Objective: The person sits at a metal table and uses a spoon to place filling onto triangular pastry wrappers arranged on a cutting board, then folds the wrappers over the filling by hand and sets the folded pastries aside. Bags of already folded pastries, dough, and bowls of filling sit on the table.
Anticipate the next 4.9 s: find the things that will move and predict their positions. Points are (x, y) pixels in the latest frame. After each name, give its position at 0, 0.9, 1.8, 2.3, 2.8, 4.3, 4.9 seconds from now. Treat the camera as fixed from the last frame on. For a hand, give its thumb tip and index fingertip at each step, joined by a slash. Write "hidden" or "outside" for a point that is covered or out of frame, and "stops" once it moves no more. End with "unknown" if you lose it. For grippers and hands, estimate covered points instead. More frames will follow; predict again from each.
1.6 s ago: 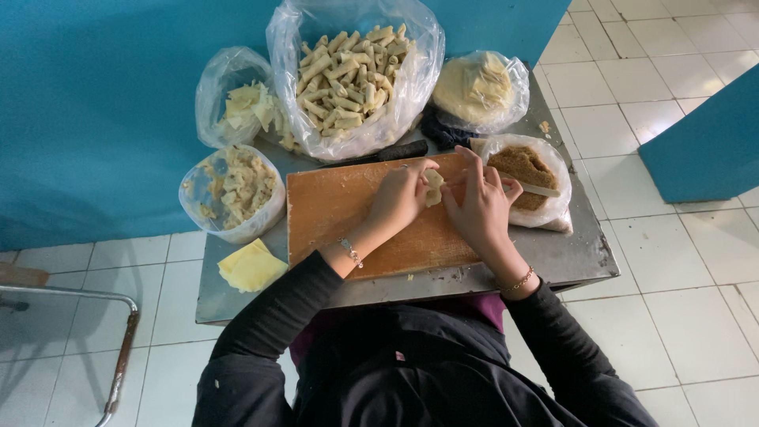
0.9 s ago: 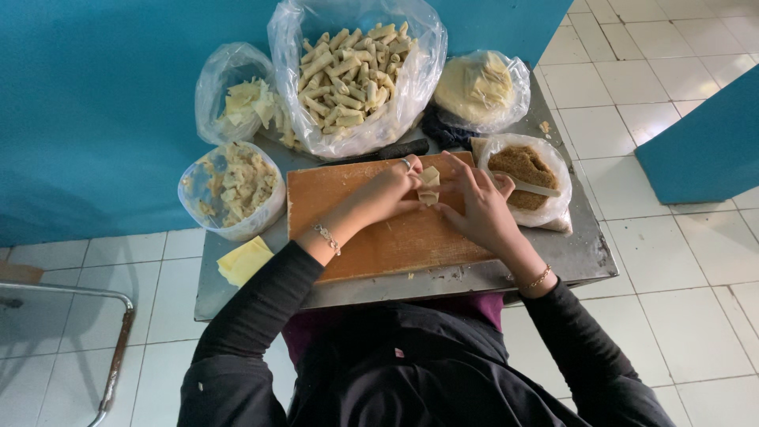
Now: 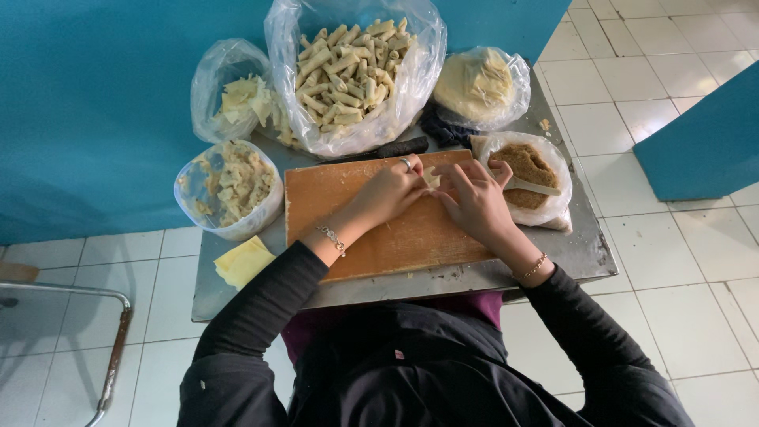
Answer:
left hand: (431, 190)/(422, 184) (427, 193)/(428, 184) (422, 198)/(420, 188) (428, 192)/(424, 189) (421, 191)/(418, 186) (388, 177)/(410, 153) (237, 257)/(225, 245)
right hand: (436, 193)/(438, 168) (449, 202)/(439, 194) (434, 194)/(435, 186) (431, 195)/(431, 186) (439, 194)/(431, 187) (434, 169)/(439, 161) (352, 85)/(354, 35)

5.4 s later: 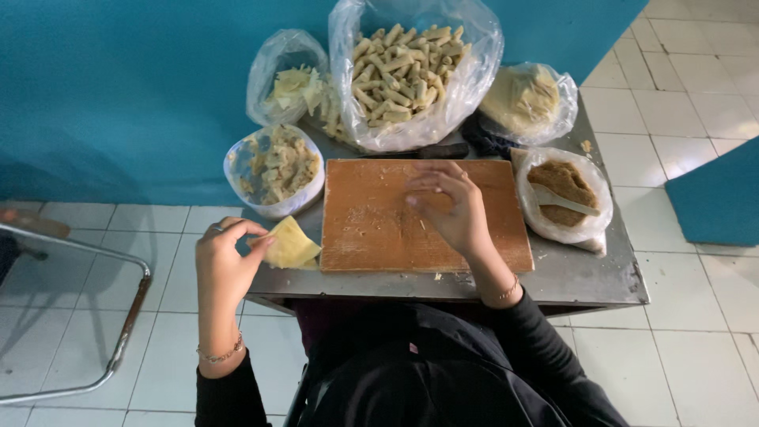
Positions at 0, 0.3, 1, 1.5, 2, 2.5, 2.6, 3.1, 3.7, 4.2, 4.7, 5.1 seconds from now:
wrinkled triangular pastry wrapper: hidden hidden hidden hidden hidden (405, 229) (407, 231) (524, 255) (506, 240) stops
triangular pastry wrapper: hidden hidden hidden hidden hidden hidden hidden hidden hidden hidden (467, 230) (479, 211)
small triangular pastry wrapper: (288, 242) (317, 231) (354, 228) (367, 220) (407, 215) (450, 225) (483, 218) (621, 217) (499, 222) (445, 236) (417, 238) (378, 219)
left hand: (269, 238)/(258, 231) (306, 223)/(299, 217) (309, 233)/(315, 214) (357, 231)/(354, 222) (403, 235)/(403, 224) (386, 234)/(375, 230) (390, 233)/(383, 231) (501, 241)/(503, 238) (475, 252)/(476, 226) (433, 256)/(433, 244) (404, 245)/(402, 245) (364, 230)/(362, 228)
right hand: (407, 202)/(407, 184) (357, 266)/(356, 251) (368, 237)/(374, 224) (385, 227)/(383, 210) (415, 236)/(414, 221) (472, 224)/(459, 211) (506, 221)/(497, 204) (651, 231)/(650, 214) (515, 229)/(515, 226) (449, 253)/(445, 247) (490, 231)/(481, 226) (476, 226)/(474, 221)

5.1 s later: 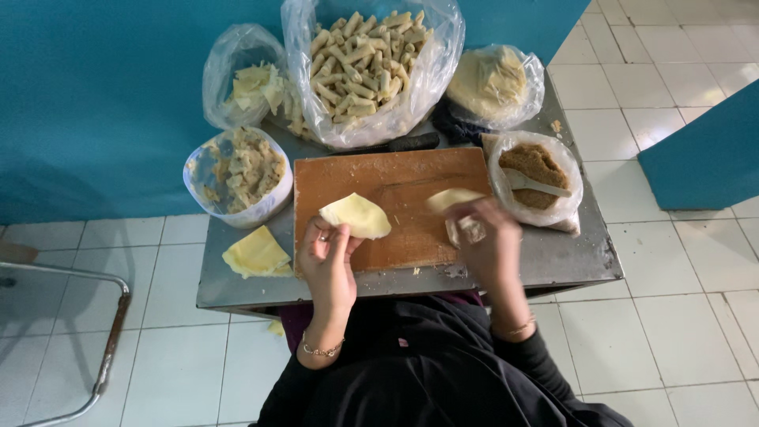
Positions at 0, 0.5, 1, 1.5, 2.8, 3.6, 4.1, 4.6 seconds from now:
triangular pastry wrapper: (454, 200) (403, 230) stops
triangular pastry wrapper: hidden hidden hidden hidden (443, 225) (446, 186) stops
small triangular pastry wrapper: (356, 216) (364, 221) (409, 233) (411, 238) (365, 231) (395, 234) (432, 256) (418, 231)
left hand: (343, 228)/(341, 227) (352, 232)/(354, 232) (411, 249)/(404, 232) (406, 251)/(401, 244) (352, 236)/(350, 237) (382, 244)/(372, 236) (395, 251)/(393, 239) (415, 256)/(402, 224)
right hand: (455, 214)/(453, 209) (410, 249)/(410, 233) (425, 244)/(420, 238) (420, 252)/(414, 248) (472, 223)/(456, 212) (409, 238)/(408, 209) (442, 256)/(454, 259) (440, 243)/(438, 238)

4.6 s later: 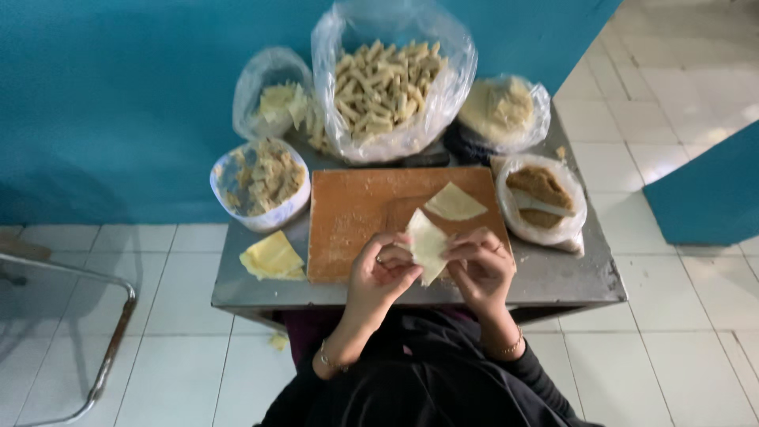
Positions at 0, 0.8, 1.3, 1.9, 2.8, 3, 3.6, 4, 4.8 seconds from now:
thin triangular pastry wrapper: hidden hidden hidden hidden (390, 250) (359, 224) (360, 255) (357, 253) (348, 249)
small triangular pastry wrapper: (426, 246) (404, 247) (406, 254) (414, 258) (462, 241) (478, 232) (434, 242) (391, 264) (399, 274)
left hand: (421, 269)/(410, 237) (420, 269)/(405, 239) (414, 267)/(402, 243) (417, 273)/(411, 243) (375, 261)/(370, 236) (345, 231)/(352, 219) (346, 269)/(357, 249) (385, 267)/(379, 262) (379, 280)/(387, 264)
right hand: (446, 259)/(445, 253) (428, 269)/(424, 257) (423, 270)/(421, 257) (429, 268)/(424, 260) (494, 229)/(484, 230) (509, 221)/(500, 224) (460, 233)/(453, 231) (419, 255)/(410, 258) (433, 279)/(431, 275)

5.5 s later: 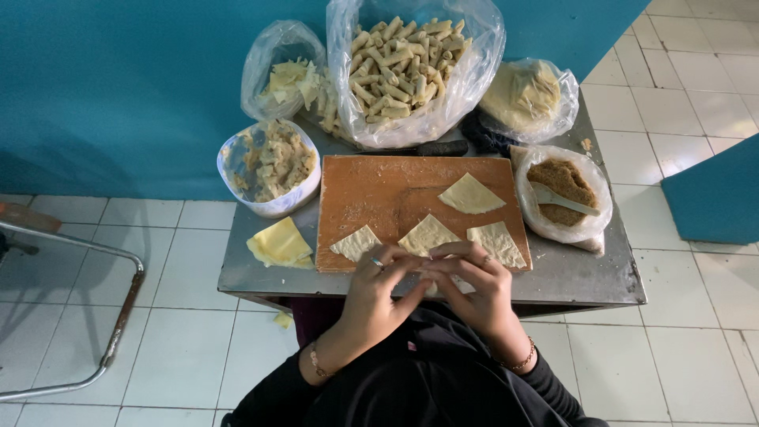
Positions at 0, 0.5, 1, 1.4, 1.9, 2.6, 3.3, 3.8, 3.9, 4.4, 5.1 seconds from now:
small triangular pastry wrapper: (429, 282) (403, 257) (387, 197) hidden hidden (391, 195) stops
left hand: (421, 280)/(421, 263) (395, 259)/(396, 251) (279, 225)/(271, 217) (207, 228)/(206, 227) (192, 232)/(191, 231) (188, 233)/(190, 233) (284, 239)/(290, 235) (367, 277)/(370, 255) stops
right hand: (432, 273)/(429, 264) (416, 258)/(413, 247) (394, 188)/(394, 182) (331, 178)/(325, 166) (281, 172)/(281, 162) (263, 196)/(261, 189) (304, 165)/(291, 144) (397, 225)/(388, 203) (396, 245)/(379, 216) (389, 264)/(374, 233) (386, 273)/(390, 239)

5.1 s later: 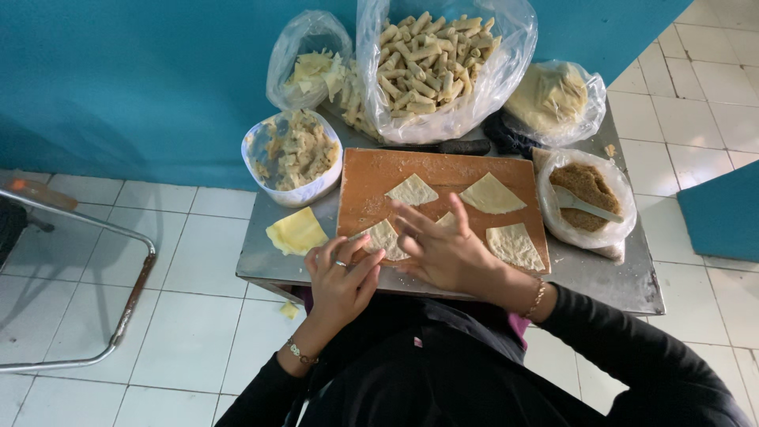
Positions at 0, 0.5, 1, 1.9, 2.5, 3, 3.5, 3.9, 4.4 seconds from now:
left hand: (376, 268)/(379, 252) (433, 278)/(437, 256) (442, 269)/(447, 247) (468, 271)/(468, 244) (495, 284)/(504, 260) (495, 287)/(506, 262) (494, 284)/(508, 258) (493, 287)/(498, 263) (493, 284)/(497, 263)
right hand: (397, 269)/(403, 235) (467, 258)/(448, 216) (474, 252)/(456, 222) (526, 245)/(527, 201) (546, 262)/(543, 244) (527, 273)/(521, 243) (524, 280)/(524, 241) (515, 284)/(516, 234) (512, 288)/(511, 247)

